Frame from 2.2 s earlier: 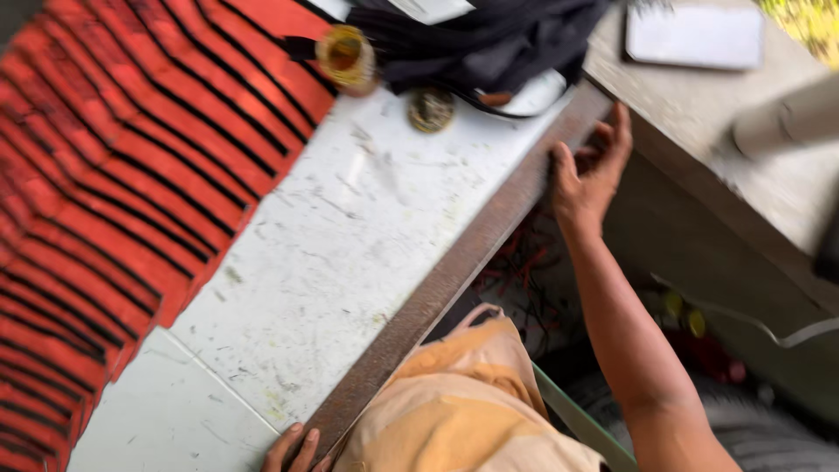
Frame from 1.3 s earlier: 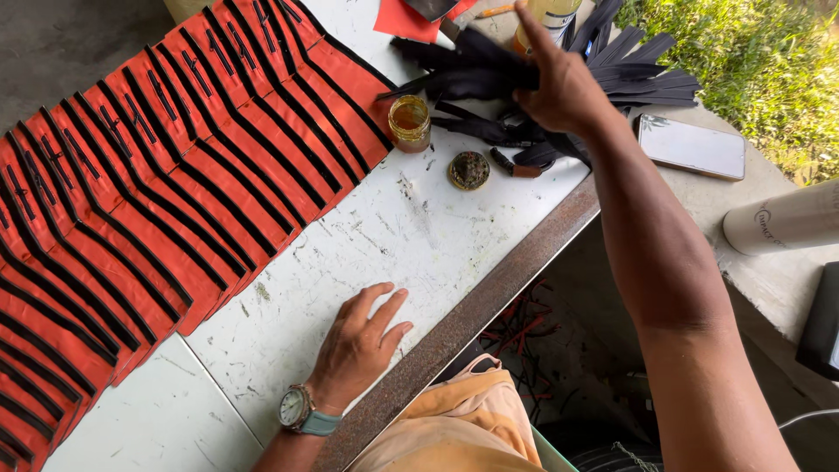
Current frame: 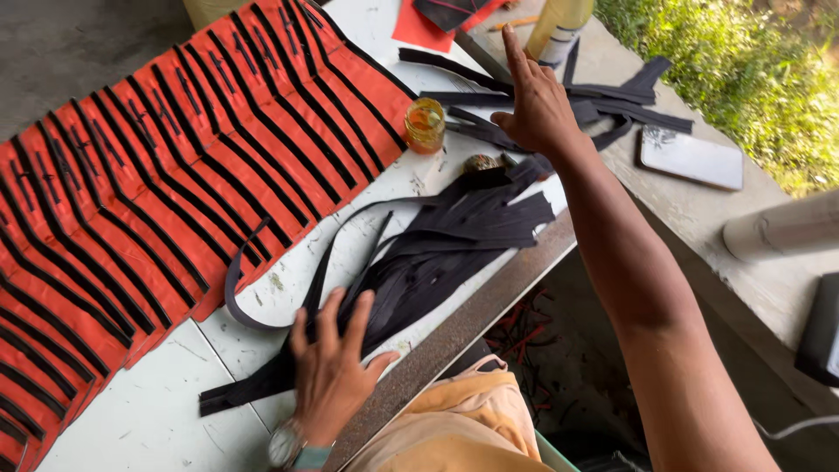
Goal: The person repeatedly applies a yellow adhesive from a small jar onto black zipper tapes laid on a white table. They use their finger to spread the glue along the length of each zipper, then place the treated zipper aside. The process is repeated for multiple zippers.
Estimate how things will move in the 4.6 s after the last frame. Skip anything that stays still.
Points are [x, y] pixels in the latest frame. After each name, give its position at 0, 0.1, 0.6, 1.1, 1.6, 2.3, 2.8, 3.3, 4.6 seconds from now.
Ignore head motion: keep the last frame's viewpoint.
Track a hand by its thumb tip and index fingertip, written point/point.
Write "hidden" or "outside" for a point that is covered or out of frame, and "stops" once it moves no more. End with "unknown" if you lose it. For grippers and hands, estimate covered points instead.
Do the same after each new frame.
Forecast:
large bundle of black zipper tapes: [406, 273] [407, 262] [385, 275] [386, 272] [396, 249] [424, 258] [404, 260] [381, 241] [381, 241]
small bunch of black zipper tapes: [583, 101] [549, 100] [544, 34] [377, 263] hidden hidden hidden hidden hidden
single black zipper tape: hidden hidden hidden hidden [498, 62] [445, 130] hidden hidden hidden
single black zipper tape: [636, 89] [636, 89] [636, 89] [636, 89] [636, 89] [636, 89] [619, 69] [591, 146] [470, 271]
left hand: [393, 356]/[361, 295] [399, 314]/[374, 264] [262, 320]/[256, 306] [314, 359]/[286, 319] [405, 292]/[397, 258] [395, 201]/[393, 205] [456, 306]/[462, 275] [574, 269]/[550, 192] [441, 400]/[425, 356]
right hand: [499, 119]/[514, 26] [501, 109]/[495, 34] [545, 53]/[544, 27] [450, 186]/[448, 107] [508, 83]/[515, 21] [551, 63]/[568, 31] [649, 74]/[649, 8] [618, 179]/[715, 66] [612, 265]/[604, 213]

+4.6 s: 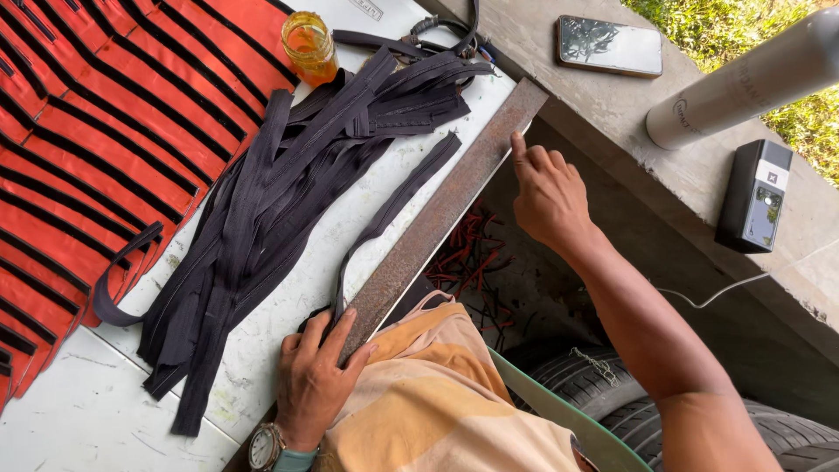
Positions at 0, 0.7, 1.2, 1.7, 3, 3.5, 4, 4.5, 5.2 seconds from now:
single black zipper tape: [387, 214] [359, 237] [361, 231] [354, 233] [366, 311] [426, 232] [418, 238] [407, 245] [395, 258]
left hand: [371, 350]/[348, 310] [363, 354]/[337, 309] [361, 348]/[336, 307] [357, 348]/[330, 310] [288, 354]/[278, 333] [334, 358]/[330, 347] [328, 362]/[303, 356] [322, 366]/[290, 346] [313, 376]/[289, 356]
right hand: [531, 186]/[519, 132] [435, 313]/[403, 285] [461, 281]/[439, 259] [431, 309]/[434, 225] [469, 270]/[422, 229] [532, 116]/[540, 76] [512, 127]/[527, 82] [516, 116]/[567, 57] [461, 220]/[452, 176]

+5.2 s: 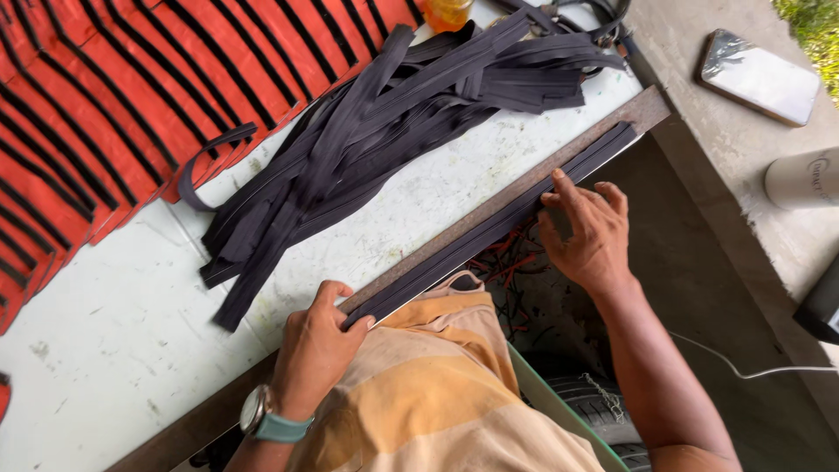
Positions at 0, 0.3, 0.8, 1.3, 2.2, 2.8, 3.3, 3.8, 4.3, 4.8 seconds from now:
left hand: [366, 320]/[348, 295] [373, 318]/[351, 297] [356, 319]/[338, 291] [353, 319]/[344, 290] [347, 311]/[337, 306] [344, 321]/[334, 309] [344, 323]/[333, 313] [346, 319]/[335, 309] [352, 321]/[343, 305] [353, 321]/[345, 297]
right hand: [547, 211]/[558, 165] [543, 212]/[550, 168] [590, 202]/[620, 159] [527, 30]/outside [581, 50]/outside [621, 208]/[635, 127] [609, 214]/[636, 132] [556, 263]/[548, 199] [509, 25]/outside [521, 17]/outside

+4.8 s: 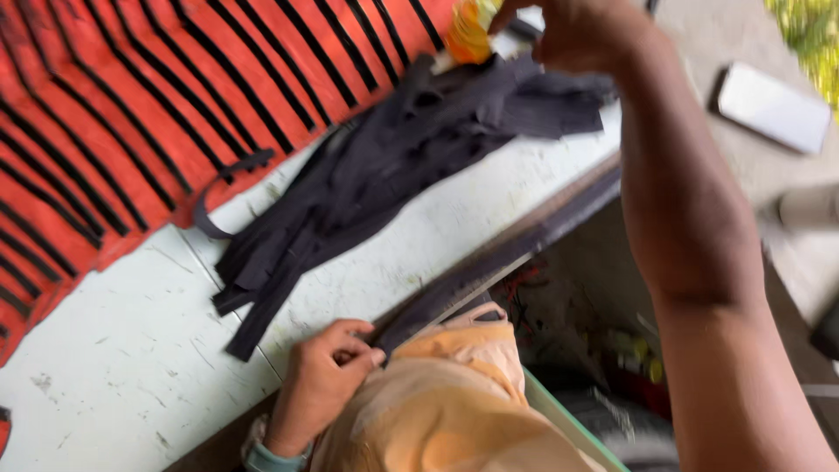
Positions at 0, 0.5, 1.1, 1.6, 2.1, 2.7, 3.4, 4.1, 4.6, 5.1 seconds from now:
single black zipper tape: [505, 252] [512, 261] [515, 264] [499, 264] [504, 262] [499, 246] [503, 277] [503, 257] [494, 261] [492, 254]
left hand: [378, 356]/[368, 329] [371, 351]/[357, 334] [368, 356]/[355, 336] [373, 355]/[359, 336] [377, 347]/[373, 346] [367, 352]/[356, 337] [369, 377]/[357, 357] [367, 351]/[350, 328] [367, 359]/[363, 350] [359, 349]/[344, 344]
right hand: [558, 53]/[506, 26] [607, 295]/[621, 206] [576, 312]/[582, 228] [546, 282]/[530, 253] [530, 47]/[475, 27] [589, 193]/[590, 88] [527, 357]/[525, 265] [466, 355]/[448, 332] [530, 41]/[476, 24] [565, 131]/[550, 62]

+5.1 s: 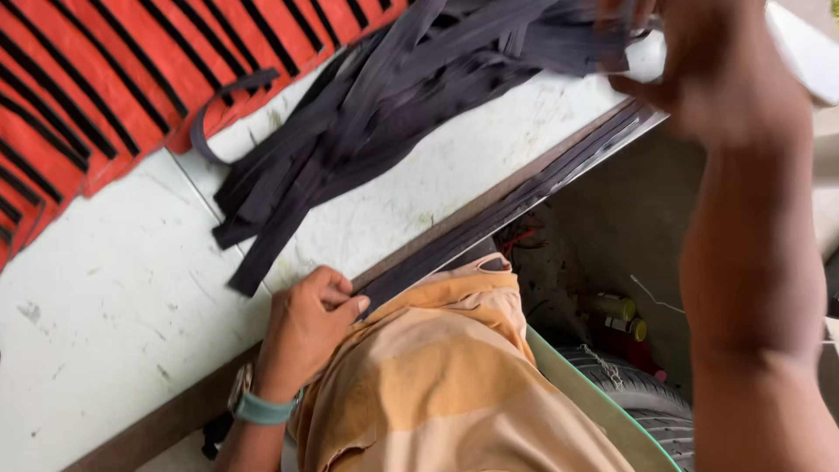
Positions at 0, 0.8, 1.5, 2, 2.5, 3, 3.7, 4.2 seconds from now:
right hand: [599, 71]/outside [469, 338]/[435, 273] [454, 328]/[413, 282] [502, 292]/[459, 257] [557, 271]/[538, 233] [629, 181]/[607, 165] outside unknown

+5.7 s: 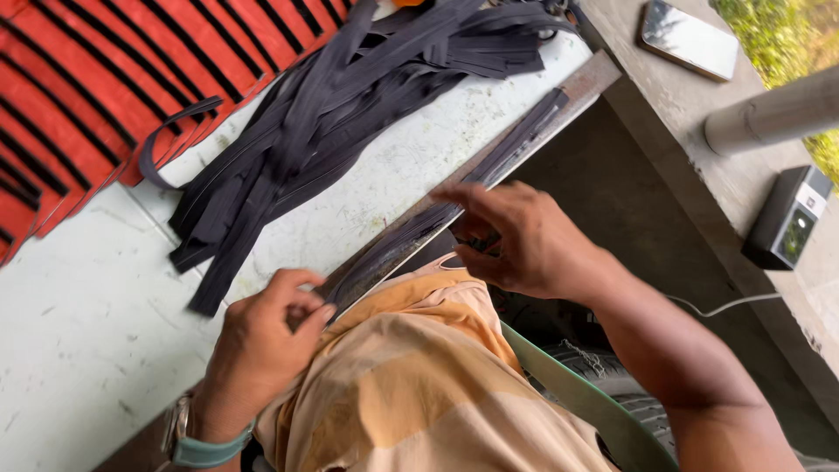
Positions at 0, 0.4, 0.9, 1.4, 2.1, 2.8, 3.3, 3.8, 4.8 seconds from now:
single black zipper tape: [439, 212] [464, 171] [501, 109] [471, 181] [449, 194] [461, 185] [474, 176] [476, 174] [465, 184]
left hand: [331, 298]/[321, 271] [471, 198]/[519, 138] [400, 220]/[386, 103] [354, 282]/[330, 226] [343, 281]/[321, 236] [338, 276]/[321, 248] [334, 285]/[310, 256] [332, 287]/[310, 261] [336, 297]/[323, 264]
right hand: [454, 250]/[428, 187] [471, 159]/outside [666, 30]/outside [589, 95]/[627, 49] outside [592, 26]/outside [598, 157]/[602, 82] [559, 200]/[555, 118] [518, 218]/[513, 151]

